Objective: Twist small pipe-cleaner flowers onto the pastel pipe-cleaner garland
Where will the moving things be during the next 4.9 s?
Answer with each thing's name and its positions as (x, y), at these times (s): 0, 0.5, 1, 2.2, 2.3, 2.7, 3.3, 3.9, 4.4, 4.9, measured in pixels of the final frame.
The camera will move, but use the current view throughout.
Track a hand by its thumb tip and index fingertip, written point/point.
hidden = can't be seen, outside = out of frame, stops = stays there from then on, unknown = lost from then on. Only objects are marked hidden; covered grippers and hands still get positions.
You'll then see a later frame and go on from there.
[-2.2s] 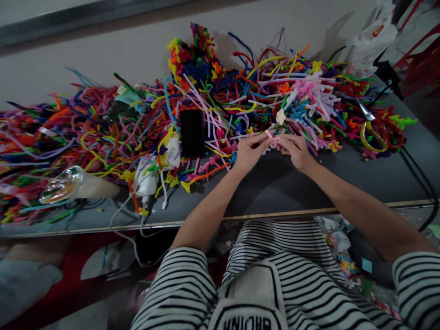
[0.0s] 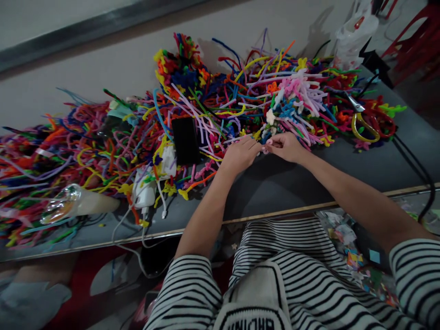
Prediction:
light pink pipe-cleaner flower: (267, 147) (268, 140) (262, 139) (267, 145) (265, 143) (263, 143) (265, 136) (269, 150) (269, 142) (268, 148)
left hand: (262, 148)/(259, 153) (263, 138)/(264, 142) (256, 136)/(258, 137) (266, 144)/(265, 134) (265, 143)/(264, 132) (262, 141)/(262, 138) (248, 134)/(253, 130) (264, 150)/(266, 147) (263, 140)/(264, 145) (261, 149)/(264, 149)
right hand: (261, 148)/(271, 152) (264, 141)/(270, 148) (264, 143)/(263, 147) (270, 141)/(264, 143) (271, 142)/(264, 143) (271, 146)/(264, 146) (263, 138)/(265, 144) (266, 152)/(269, 154) (267, 144)/(272, 147) (264, 148)/(269, 154)

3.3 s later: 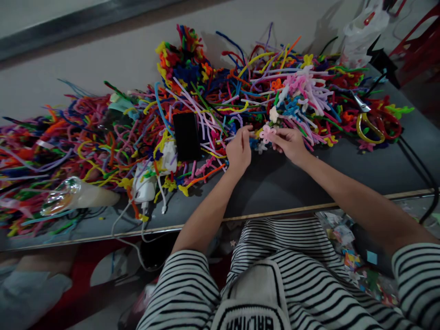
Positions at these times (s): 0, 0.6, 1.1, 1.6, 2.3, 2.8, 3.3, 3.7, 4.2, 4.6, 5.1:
light pink pipe-cleaner flower: (267, 134) (271, 149) (271, 140) (270, 147) (260, 136) (263, 136) (265, 139) (265, 142) stops
left hand: (250, 131)/(255, 128) (266, 148)/(268, 146) (265, 138)/(266, 143) (263, 148)/(266, 147) (255, 130)/(255, 136) (258, 131)/(257, 135) (259, 133)/(258, 136) (262, 135)/(259, 136) (263, 136)/(261, 138) (267, 138)/(264, 146) (263, 137)/(263, 146)
right hand: (266, 136)/(267, 142) (268, 151)/(271, 153) (269, 142)/(274, 145) (266, 147)/(271, 152) (286, 117)/(275, 130) (320, 99)/(286, 116) (290, 113)/(277, 127) (269, 137)/(265, 138) (264, 143)/(265, 146) stops

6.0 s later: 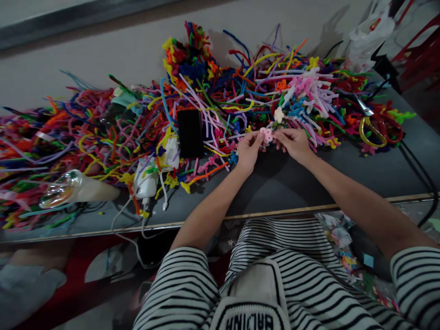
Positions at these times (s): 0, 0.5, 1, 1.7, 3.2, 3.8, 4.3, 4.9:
light pink pipe-cleaner flower: (267, 136) (267, 138) (272, 141) (265, 139) (267, 146) (274, 147) (276, 149) (272, 144)
left hand: (264, 132)/(264, 135) (268, 133)/(268, 141) (275, 139)/(275, 140) (269, 134)/(270, 137) (273, 144)/(272, 145) (278, 146)/(275, 148) (280, 146)/(277, 149) (275, 143)/(275, 151)
right hand: (274, 133)/(271, 139) (275, 131)/(274, 137) (273, 135)/(274, 142) (276, 134)/(272, 133) (273, 147)/(271, 151) (273, 142)/(269, 142) (276, 141)/(276, 146) (276, 136)/(270, 136)

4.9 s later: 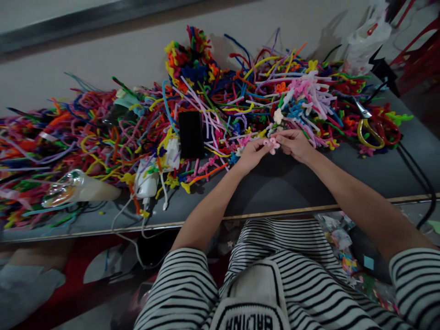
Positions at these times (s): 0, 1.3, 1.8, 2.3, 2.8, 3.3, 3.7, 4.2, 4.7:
left hand: (274, 143)/(275, 152) (272, 140)/(271, 148) (275, 144)/(272, 153) (276, 142)/(271, 151) (272, 139)/(272, 139) (274, 142)/(272, 142) (274, 140)/(273, 144) (273, 139)/(273, 149) (275, 141)/(274, 150)

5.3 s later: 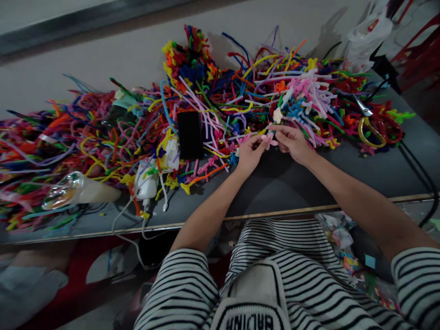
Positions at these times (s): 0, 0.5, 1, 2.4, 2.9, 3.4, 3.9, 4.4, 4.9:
left hand: (271, 137)/(271, 143) (267, 136)/(268, 136) (266, 138)/(266, 139) (269, 138)/(268, 146) (268, 139)/(268, 142) (265, 140)/(265, 142) (268, 141)/(268, 141) (270, 143)/(269, 144) (269, 148)/(270, 145)
right hand: (274, 134)/(269, 133) (276, 130)/(272, 136) (267, 146)/(267, 142) (270, 139)/(273, 143) (271, 138)/(272, 140) (271, 142)/(270, 144) (270, 141)/(274, 146) (270, 143)/(272, 146) (269, 149)/(271, 150)

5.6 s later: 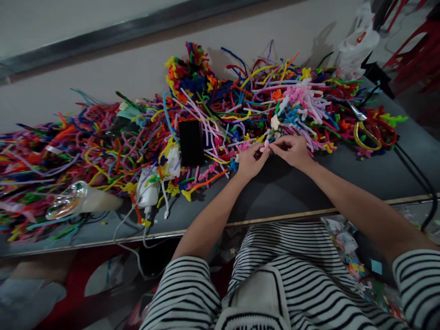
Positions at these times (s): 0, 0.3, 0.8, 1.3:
left hand: (269, 148)/(269, 148) (271, 149)/(271, 151) (269, 149)/(270, 159) (217, 170)/(213, 179)

